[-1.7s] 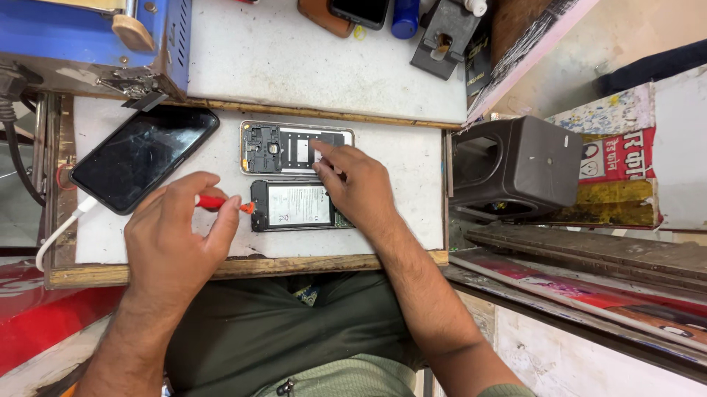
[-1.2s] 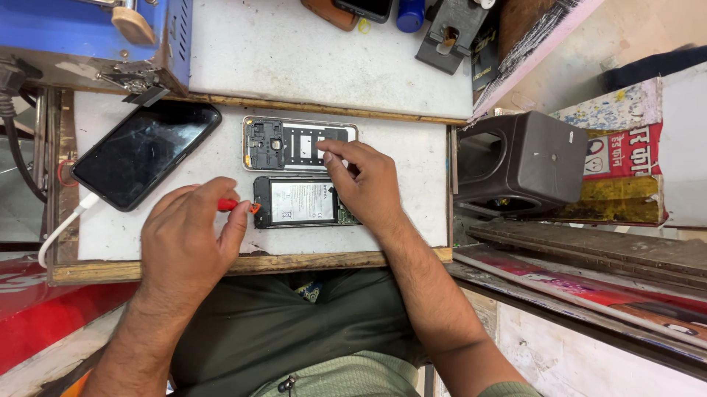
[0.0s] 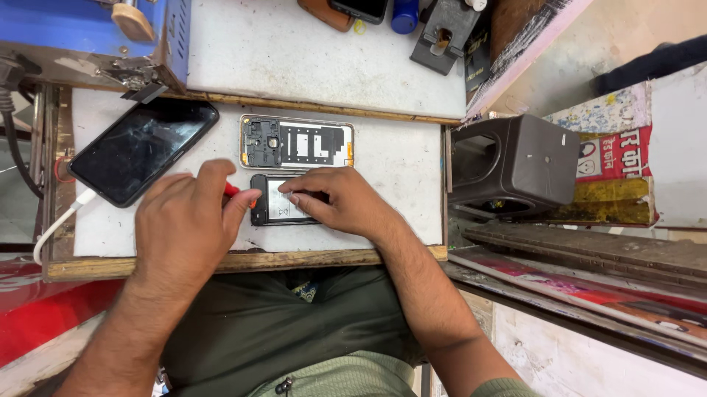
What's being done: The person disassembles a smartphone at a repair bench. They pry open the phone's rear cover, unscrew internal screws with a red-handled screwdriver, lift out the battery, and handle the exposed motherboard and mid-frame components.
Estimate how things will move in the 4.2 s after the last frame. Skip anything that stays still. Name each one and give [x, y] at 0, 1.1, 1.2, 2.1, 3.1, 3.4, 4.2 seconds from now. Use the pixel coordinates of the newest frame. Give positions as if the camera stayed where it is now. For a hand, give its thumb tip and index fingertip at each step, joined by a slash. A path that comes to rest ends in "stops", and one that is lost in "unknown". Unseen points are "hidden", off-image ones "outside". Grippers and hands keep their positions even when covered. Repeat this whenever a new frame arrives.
red-handled screwdriver: [232, 192] [251, 193] [243, 189] hidden hidden hidden [246, 196]
left hand: [252, 206]/[242, 174] [270, 192]/[243, 171] [264, 189]/[236, 169] [266, 215]/[264, 199] [256, 215]/[265, 191] [261, 205]/[263, 185] [271, 196]/[248, 170]
right hand: [293, 202]/[282, 190] [291, 205]/[289, 192] [298, 189]/[296, 180] [330, 155]/[323, 143] [296, 196]/[288, 185] [297, 198]/[288, 187] [291, 211]/[290, 195]

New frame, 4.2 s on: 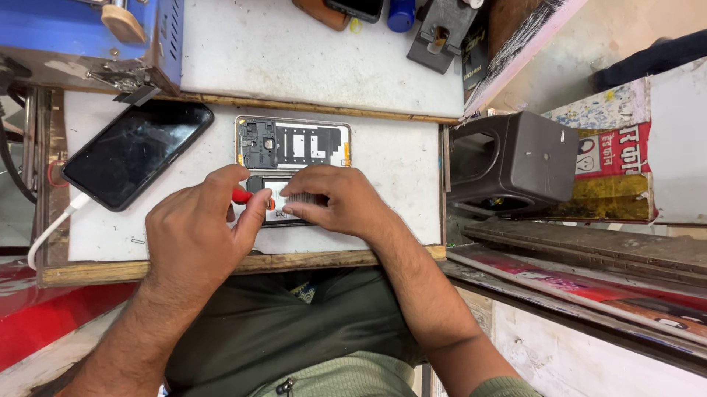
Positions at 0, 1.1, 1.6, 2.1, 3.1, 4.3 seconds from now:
red-handled screwdriver: [243, 197] [239, 177] [264, 182] [207, 202] [239, 203] [216, 228]
left hand: [268, 197]/[244, 171] [254, 178]/[221, 160] [276, 185]/[250, 171] [221, 203]/[181, 188] [251, 205]/[216, 188] [233, 225]/[211, 203]
right hand: [289, 212]/[288, 196] [306, 169]/[304, 149] [302, 179]/[304, 171] [322, 164]/[321, 160] [295, 195]/[293, 184] [435, 122]/[431, 121]

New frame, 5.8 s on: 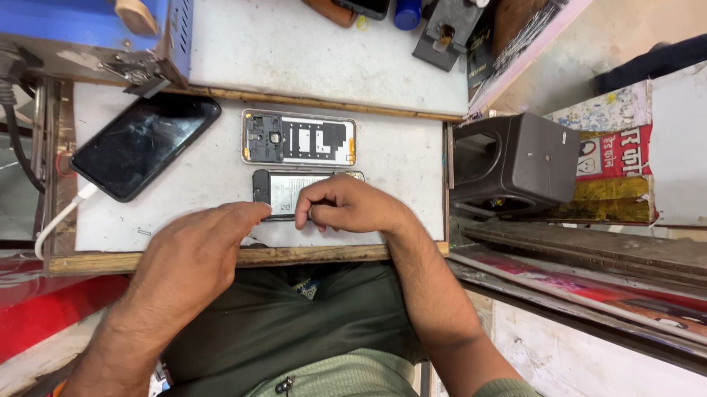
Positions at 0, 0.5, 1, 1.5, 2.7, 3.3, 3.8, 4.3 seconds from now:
red-handled screwdriver: hidden hidden hidden hidden [234, 199] [217, 212] [235, 224] hidden
left hand: [246, 227]/[249, 198] [251, 232]/[253, 206] [246, 228]/[245, 202] [250, 233]/[258, 208] [252, 199]/[228, 178] [233, 209]/[208, 189] [254, 230]/[242, 205] [262, 228]/[261, 211]
right hand: [313, 216]/[299, 224] [300, 217]/[288, 217] [301, 207]/[294, 203] [303, 204]/[297, 199] [303, 190]/[306, 171] [321, 156]/[319, 142] [323, 158]/[321, 154] [307, 195]/[292, 188]

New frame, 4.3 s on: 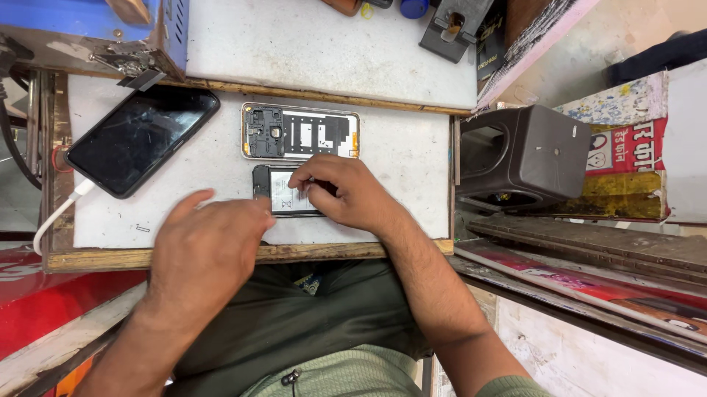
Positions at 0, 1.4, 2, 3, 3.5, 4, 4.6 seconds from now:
red-handled screwdriver: hidden [252, 206] [233, 205] [231, 215] [244, 218] [237, 217] [244, 214]
left hand: [264, 224]/[262, 207] [265, 219]/[258, 202] [253, 203]/[234, 187] [247, 207]/[233, 196] [257, 214]/[243, 202] [253, 211]/[237, 198] [254, 216]/[242, 195]
right hand: [309, 190]/[294, 183] [295, 190]/[289, 183] [291, 199]/[285, 186] [296, 193]/[293, 183] [297, 194]/[293, 185] [297, 194]/[294, 183] [330, 161]/[326, 152]

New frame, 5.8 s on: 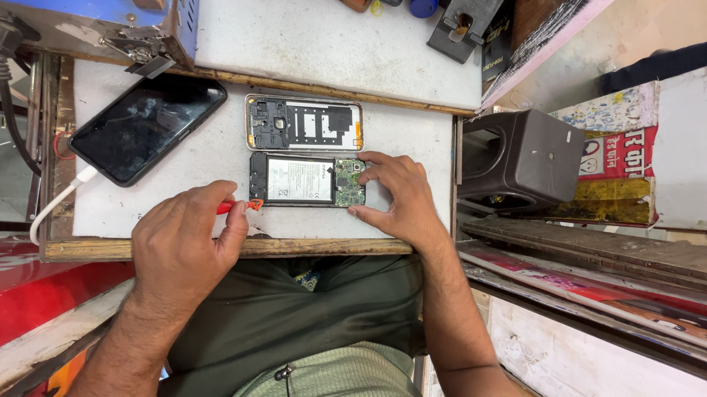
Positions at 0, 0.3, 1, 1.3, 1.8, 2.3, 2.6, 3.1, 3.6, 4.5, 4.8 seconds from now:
red-handled screwdriver: [228, 206] [241, 205] [233, 199] [229, 197] [223, 193] [176, 171] [174, 167] [180, 169] [181, 183] [187, 181] [189, 180]
small black plastic speaker cover: [258, 178] [258, 178] [258, 178] [258, 178] [258, 178] [258, 178] [258, 178] [258, 178] [258, 178] [256, 183] [241, 177]
left hand: [241, 203]/[227, 184] [245, 207]/[239, 184] [259, 209]/[259, 193] [265, 206]/[259, 179] [236, 190]/[204, 165] [189, 163]/[150, 152] [185, 160]/[153, 153] [187, 167]/[167, 165] [189, 195]/[172, 183] [195, 191]/[178, 178] [198, 192]/[179, 179]
right hand: [350, 217]/[361, 185] [349, 217]/[362, 188] [350, 216]/[363, 186] [354, 213]/[366, 168] [329, 201]/[330, 186] [278, 208]/[272, 196] [281, 207]/[279, 199] [308, 127]/[313, 116] [292, 170]/[278, 161] [255, 181]/[260, 170] [271, 179]/[265, 157]

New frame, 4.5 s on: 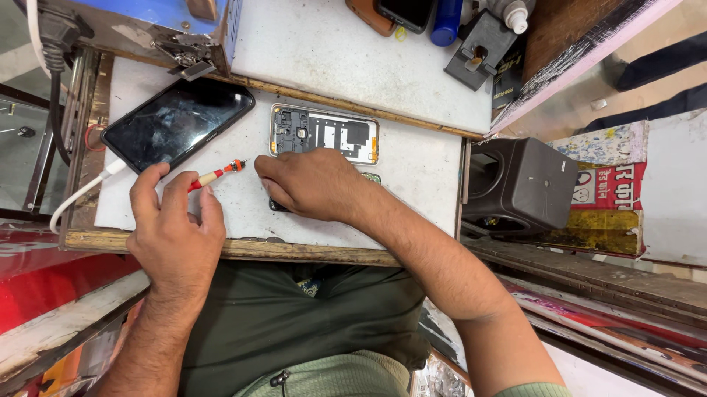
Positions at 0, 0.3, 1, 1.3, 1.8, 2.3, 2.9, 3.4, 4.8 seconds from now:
opened phone body with battery and motherboard: [325, 192] [325, 192] [325, 192] [325, 192] [336, 198] [336, 180] stops
small black plastic speaker cover: [270, 187] [253, 180] [283, 147] [313, 114] stops
left hand: [207, 191]/[192, 178] [209, 192]/[192, 178] [202, 192]/[193, 182] [230, 205]/[226, 190] [299, 237]/[288, 207] [303, 242]/[298, 210] [308, 245]/[305, 214] [312, 242]/[309, 224] [303, 232]/[304, 219]
right hand: [267, 186]/[272, 176] [282, 185]/[278, 164] [289, 152]/[295, 142] [350, 163]/[354, 135] [377, 220]/[385, 200] [358, 143]/[355, 121] [343, 237]/[330, 202] [357, 225]/[330, 195] [353, 217]/[329, 190]

